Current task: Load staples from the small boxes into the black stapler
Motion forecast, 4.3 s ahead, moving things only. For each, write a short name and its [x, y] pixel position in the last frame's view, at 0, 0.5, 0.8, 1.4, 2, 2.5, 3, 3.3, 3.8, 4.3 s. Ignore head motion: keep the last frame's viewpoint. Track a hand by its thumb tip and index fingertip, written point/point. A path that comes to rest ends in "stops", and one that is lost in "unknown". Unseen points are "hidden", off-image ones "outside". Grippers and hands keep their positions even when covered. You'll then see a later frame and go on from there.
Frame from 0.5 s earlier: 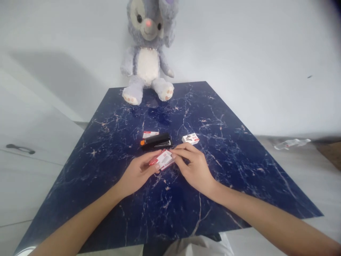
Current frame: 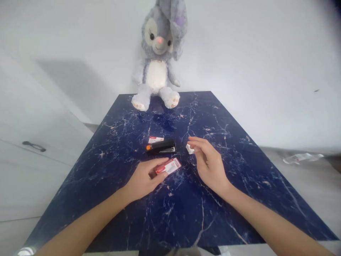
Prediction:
black stapler with orange button: [161, 147] [165, 147] [162, 147] [164, 148] [168, 148] [174, 152] [176, 155] [175, 153] [175, 150] [170, 149]
red and white staple box: [168, 167] [178, 176] stops
left hand: [164, 172]/[167, 159] [159, 159]/[161, 153] [147, 151]/[148, 146] [151, 153]/[151, 147] [155, 152]/[155, 147] [160, 156]/[161, 150] [160, 158]/[161, 153] [160, 157]/[160, 152] [163, 157]/[161, 151] [156, 154]/[154, 148]
right hand: [198, 149]/[188, 144] [189, 160]/[182, 154] [174, 152]/[174, 148] [175, 152]/[180, 150] [174, 154]/[185, 154] [183, 160]/[191, 159] [185, 159]/[194, 159] [185, 160]/[193, 159] [185, 153]/[190, 154] [199, 153]/[196, 149]

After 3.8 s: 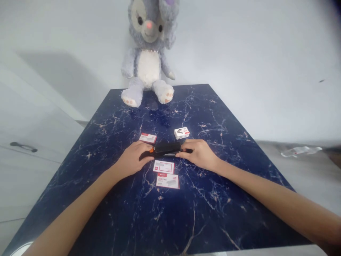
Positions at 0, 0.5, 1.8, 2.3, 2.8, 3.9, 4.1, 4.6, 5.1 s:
black stapler with orange button: [166, 149] [161, 149] [152, 151] [152, 151] [156, 150] stops
red and white staple box: [167, 181] [167, 181] [167, 181] [167, 181] [167, 181] [166, 180] [167, 180] [168, 163] [164, 166]
left hand: [153, 157]/[152, 151] [147, 155]/[145, 148] [138, 159]/[136, 152] [140, 158]/[139, 148] [144, 159]/[143, 148] [140, 153]/[144, 145] [145, 160]/[147, 146] [141, 161]/[145, 148] [154, 171]/[152, 160]
right hand: [177, 153]/[183, 153] [191, 153]/[189, 148] [189, 145]/[186, 142] [183, 146]/[187, 146] [184, 150]/[185, 147] [174, 183]/[173, 180] [173, 190]/[175, 183] [177, 172]/[182, 174] [172, 179]/[175, 178]

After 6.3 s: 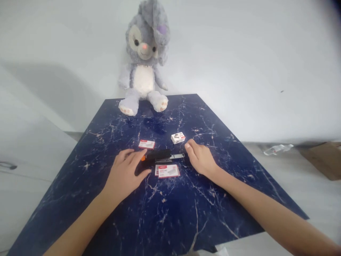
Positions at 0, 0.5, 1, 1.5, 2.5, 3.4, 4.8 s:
red and white staple box: [168, 171] [168, 171] [168, 171] [168, 171] [169, 171] [164, 167] [169, 160]
red and white staple box: [157, 171] [157, 171] [157, 171] [157, 171] hidden [165, 172] [170, 162]
red and white staple box: [147, 144] [147, 144] [147, 144] [147, 144] [147, 144] [147, 144] [166, 155]
small white box with stapler picture: [178, 138] [178, 138] [178, 138] [178, 138] [178, 138] [178, 139] [180, 148]
left hand: [147, 167]/[145, 152] [146, 168]/[145, 150] [146, 167]/[145, 151] [153, 167]/[151, 153] [162, 184]/[165, 175] [157, 175]/[157, 173] [159, 162]/[163, 158]
right hand: [187, 145]/[187, 150] [182, 158]/[179, 147] [182, 168]/[176, 143] [180, 172]/[171, 145] [178, 171]/[172, 166] [185, 155]/[176, 144] [186, 151]/[182, 143]

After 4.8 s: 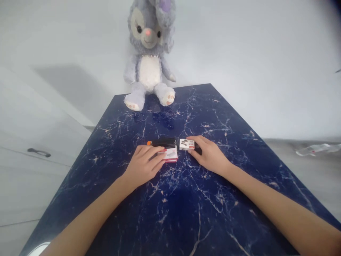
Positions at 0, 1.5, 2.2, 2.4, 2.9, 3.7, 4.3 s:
black stapler with orange button: [163, 143] [164, 148] [164, 151] [164, 150] [185, 144] [230, 121] [230, 122]
red and white staple box: [169, 153] [165, 165] [160, 165] [158, 160] [176, 151] [218, 125] [219, 126]
small white box with stapler picture: [186, 144] [152, 150] [154, 149] [155, 144] [172, 136] [215, 114] [214, 116]
left hand: [161, 160]/[165, 156] [163, 179]/[162, 158] [158, 175]/[154, 147] [155, 170]/[153, 147] [176, 159]/[176, 140] [223, 136]/[220, 118] [221, 134]/[220, 117]
right hand: [192, 149]/[187, 140] [178, 169]/[173, 150] [178, 171]/[169, 160] [178, 172]/[168, 152] [187, 158]/[185, 137] [237, 134]/[235, 118] [233, 132]/[232, 118]

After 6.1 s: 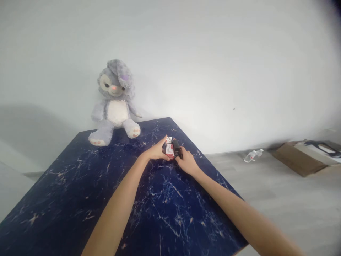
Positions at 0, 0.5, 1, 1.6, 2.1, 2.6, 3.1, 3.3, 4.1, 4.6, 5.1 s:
black stapler with orange button: [177, 149] [179, 147] [162, 154] [68, 179] [82, 169] [76, 169] [87, 166] [87, 165] [88, 164] [91, 163] [92, 162]
red and white staple box: [169, 149] [172, 150] [156, 158] [53, 189] [73, 180] [69, 179] [70, 181] [74, 180] [79, 181] hidden hidden
small white box with stapler picture: [169, 140] [172, 142] [153, 150] [57, 175] [64, 172] [60, 173] [55, 177] hidden hidden hidden [58, 174]
left hand: [170, 160]/[167, 135] [174, 160]/[174, 140] [157, 170]/[157, 147] [58, 199]/[54, 174] [77, 187]/[70, 173] [73, 186]/[69, 175] [68, 185]/[70, 171] [62, 178]/[68, 168] [74, 168]/[77, 169] [91, 165]/[78, 162] [87, 166]/[82, 166]
right hand: [178, 157]/[177, 146] [182, 155]/[179, 147] [167, 164]/[162, 154] [75, 187]/[69, 183] [85, 178]/[86, 164] [78, 175]/[80, 170] [95, 165]/[93, 161] [97, 163]/[95, 158] [96, 166]/[100, 165] stops

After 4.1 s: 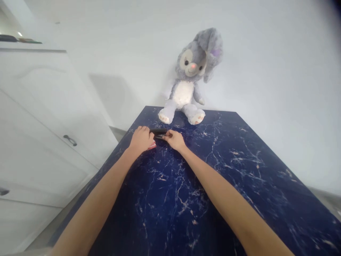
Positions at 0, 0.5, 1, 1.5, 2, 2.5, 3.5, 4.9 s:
red and white staple box: [152, 144] hidden hidden hidden [151, 144] [148, 141] [175, 164] [185, 177]
left hand: [152, 133]/[151, 134] [162, 135]/[152, 129] [159, 135]/[154, 133] [160, 135]/[156, 134] [153, 146]/[152, 140] [151, 143]/[148, 134] [176, 171]/[187, 163] [182, 173]/[187, 171]
right hand: [164, 138]/[166, 137] [163, 138]/[166, 138] [164, 138]/[167, 137] [177, 142]/[175, 138] [177, 141]/[172, 137] [178, 141]/[172, 137] [194, 168]/[189, 161] [203, 179]/[197, 180]

